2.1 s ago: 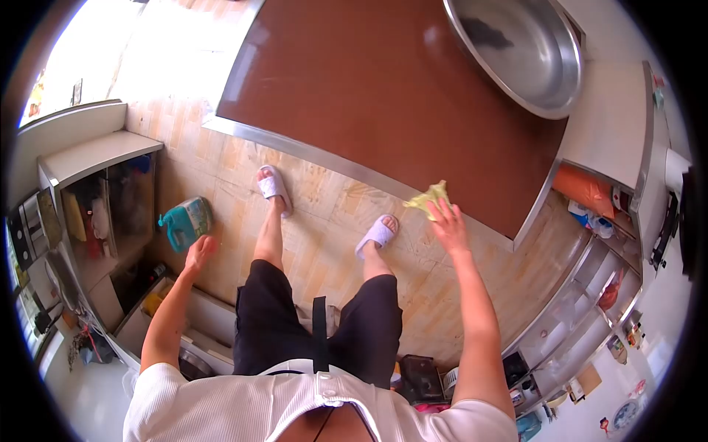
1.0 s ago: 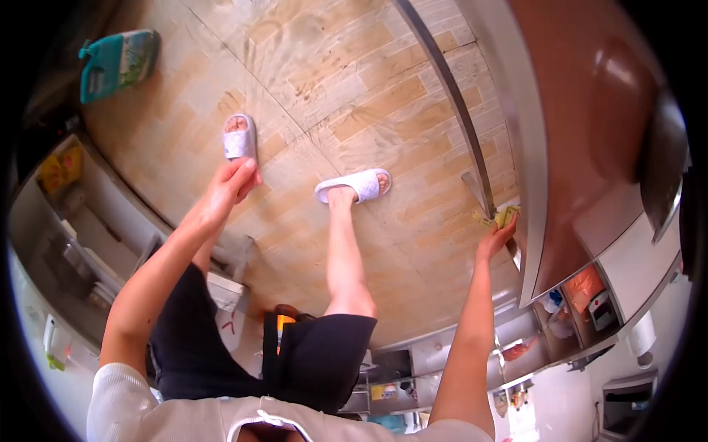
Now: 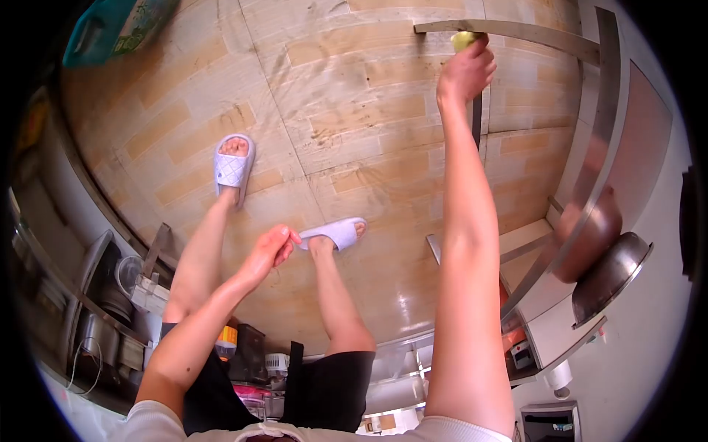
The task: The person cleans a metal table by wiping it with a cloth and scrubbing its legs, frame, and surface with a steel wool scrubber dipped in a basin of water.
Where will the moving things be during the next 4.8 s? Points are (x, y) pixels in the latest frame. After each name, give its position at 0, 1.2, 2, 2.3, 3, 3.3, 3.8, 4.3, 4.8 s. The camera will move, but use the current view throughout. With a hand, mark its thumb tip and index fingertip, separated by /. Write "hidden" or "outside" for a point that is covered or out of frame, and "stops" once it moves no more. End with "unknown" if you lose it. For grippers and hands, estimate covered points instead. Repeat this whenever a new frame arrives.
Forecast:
yellow cloth: (465, 41) (445, 241) (594, 390) (609, 312) (372, 292) stops
stainless steel basin: (611, 278) (611, 278) (611, 278) (611, 278) (606, 316) (550, 384) (393, 390) (378, 295) (385, 284)
left hand: (287, 229)/(299, 245) (288, 243)/(296, 257) (594, 398)/(600, 377) (607, 321)/(615, 303) (650, 293)/(651, 283) (593, 378)/(601, 368) (422, 380)/(425, 373) (406, 277)/(410, 270) (405, 262)/(411, 251)
right hand: (469, 51)/(488, 40) (448, 260)/(447, 248) (571, 406)/(579, 397) (584, 351)/(586, 346) (569, 340)/(565, 337) (511, 403)/(505, 403) (376, 403)/(368, 403) (358, 312)/(350, 309) (366, 300)/(365, 302)

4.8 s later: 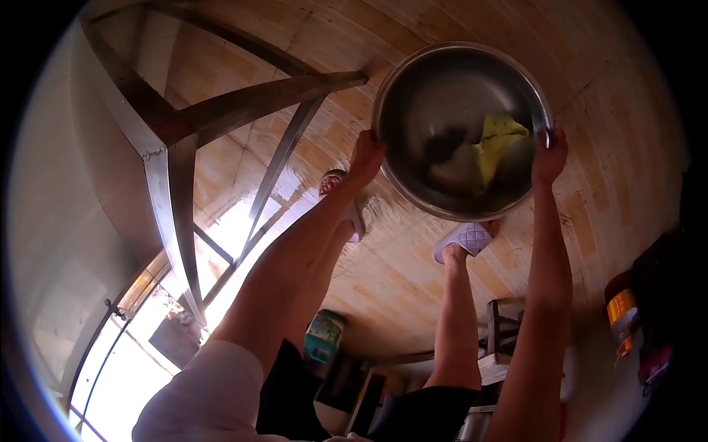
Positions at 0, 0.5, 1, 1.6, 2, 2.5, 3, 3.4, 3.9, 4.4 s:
steel wool scrubber: (445, 145) (428, 151) (443, 174) (80, 77) (80, 122) (181, 226) (192, 215) (198, 177) (257, 95) (289, 92)
left hand: (385, 142)/(372, 131) (89, 107)/(90, 49) (93, 99)/(89, 44) (101, 99)/(66, 70) (93, 96)/(67, 65) (91, 90)/(83, 56) (88, 90)/(85, 54) (91, 96)/(86, 60) (91, 92)/(92, 52) (91, 92)/(92, 54)
right hand: (542, 129)/(553, 125) (423, 160)/(433, 139) (437, 188)/(454, 152) (77, 70)/(99, 48) (113, 123)/(139, 84) (180, 215)/(197, 176) (186, 191)/(204, 170) (193, 160)/(208, 146) (272, 115)/(249, 84) (282, 116)/(270, 70)

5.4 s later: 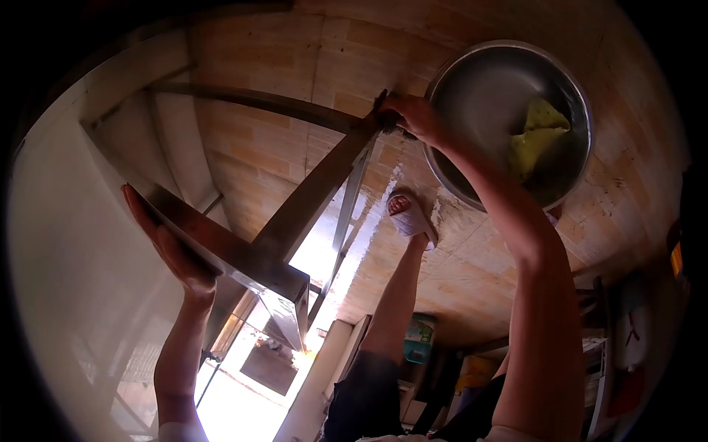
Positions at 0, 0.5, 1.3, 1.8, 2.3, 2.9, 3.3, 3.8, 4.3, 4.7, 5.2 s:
steel wool scrubber: (387, 115) (392, 106) (376, 126) (265, 226) (353, 142) (341, 174) (354, 129) (355, 145) (323, 290) (330, 240) (323, 268)
left hand: (163, 232)/(136, 191) (140, 236)/(129, 191) (155, 238)/(131, 193) unknown
right hand: (394, 122)/(381, 110) (395, 102)/(389, 95) (377, 119)/(371, 110) (289, 259)/(268, 249) (362, 146)/(351, 131) (341, 170)/(360, 169) (351, 128)/(367, 124) (347, 144)/(365, 132) (323, 286)/(324, 285) (329, 238)/(335, 234) (336, 190)/(342, 190)

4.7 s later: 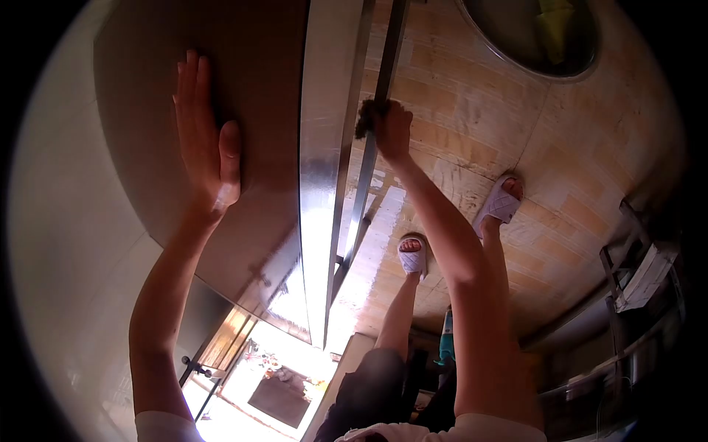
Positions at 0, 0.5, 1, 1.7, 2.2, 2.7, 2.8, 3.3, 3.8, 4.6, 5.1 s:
steel wool scrubber: (371, 116) (355, 187) (345, 237) (515, 133) (513, 40) (530, 17) (529, 26) (346, 370) (344, 354) (323, 326) (340, 282)
left hand: (231, 126)/(202, 62) (229, 130)/(201, 65) (221, 119)/(200, 64) (220, 129)/(187, 57) (231, 118)/(202, 54) (219, 116)/(192, 57) (221, 117)/(191, 59) (232, 366)/(217, 289) (343, 362)/(349, 349) (332, 327)/(317, 327) (343, 282)/(333, 283)
right hand: (371, 107)/(377, 110) (383, 27)/(390, 28) (351, 233)/(356, 227) (508, 133)/(537, 115) (517, 36)/(515, 22) (534, 17)/outside (529, 21)/(543, 7) (329, 396)/(353, 348) (293, 365)/(278, 360) (286, 332)/(279, 326) (285, 331)/(278, 325)

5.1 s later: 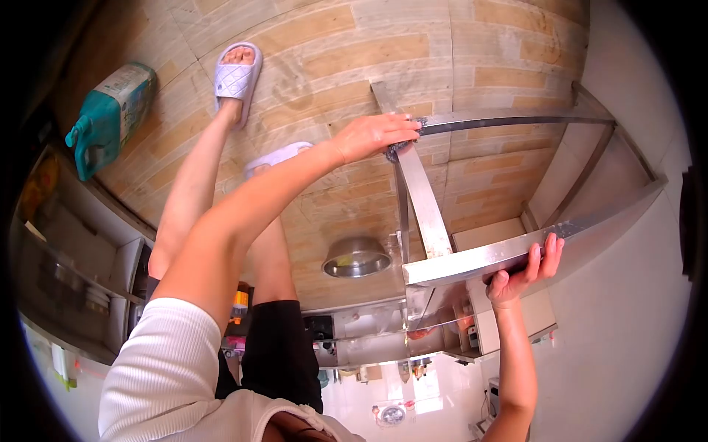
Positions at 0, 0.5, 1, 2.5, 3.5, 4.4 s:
steel wool scrubber: (403, 139) (405, 154) (428, 186) (391, 121) (391, 124) (411, 144)
left hand: (398, 145)/(417, 142) (404, 154)/(422, 147) (419, 198)/(439, 192) (383, 121)/(403, 115) (387, 122)/(413, 117) (407, 139)/(428, 144)
right hand: (504, 274)/(536, 243) (500, 273)/(534, 245) (502, 273)/(535, 246) (499, 257)/(538, 256) (494, 283)/(525, 262) (504, 279)/(521, 251)

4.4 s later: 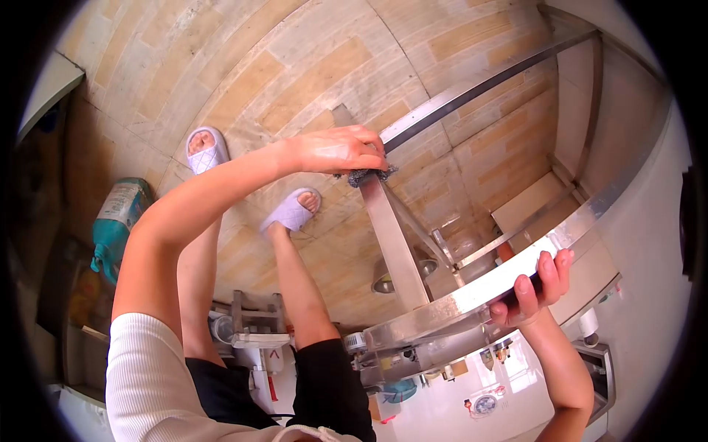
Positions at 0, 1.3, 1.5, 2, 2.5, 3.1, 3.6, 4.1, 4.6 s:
steel wool scrubber: (368, 175) (307, 173) (374, 183) (420, 224) (379, 172) (382, 180) (367, 164) (372, 154) (370, 275)
left hand: (362, 171)/(386, 166) (310, 174)/(297, 152) (374, 185)/(350, 161) (421, 221)/(405, 216) (366, 170)/(388, 167) (370, 179)/(392, 170) (354, 163)/(374, 152) (340, 147)/(346, 129) (406, 311)/(407, 301)
right hand: (496, 313)/(508, 278) (491, 313)/(525, 277) (482, 328)/(515, 296) (477, 327)/(501, 301) stops

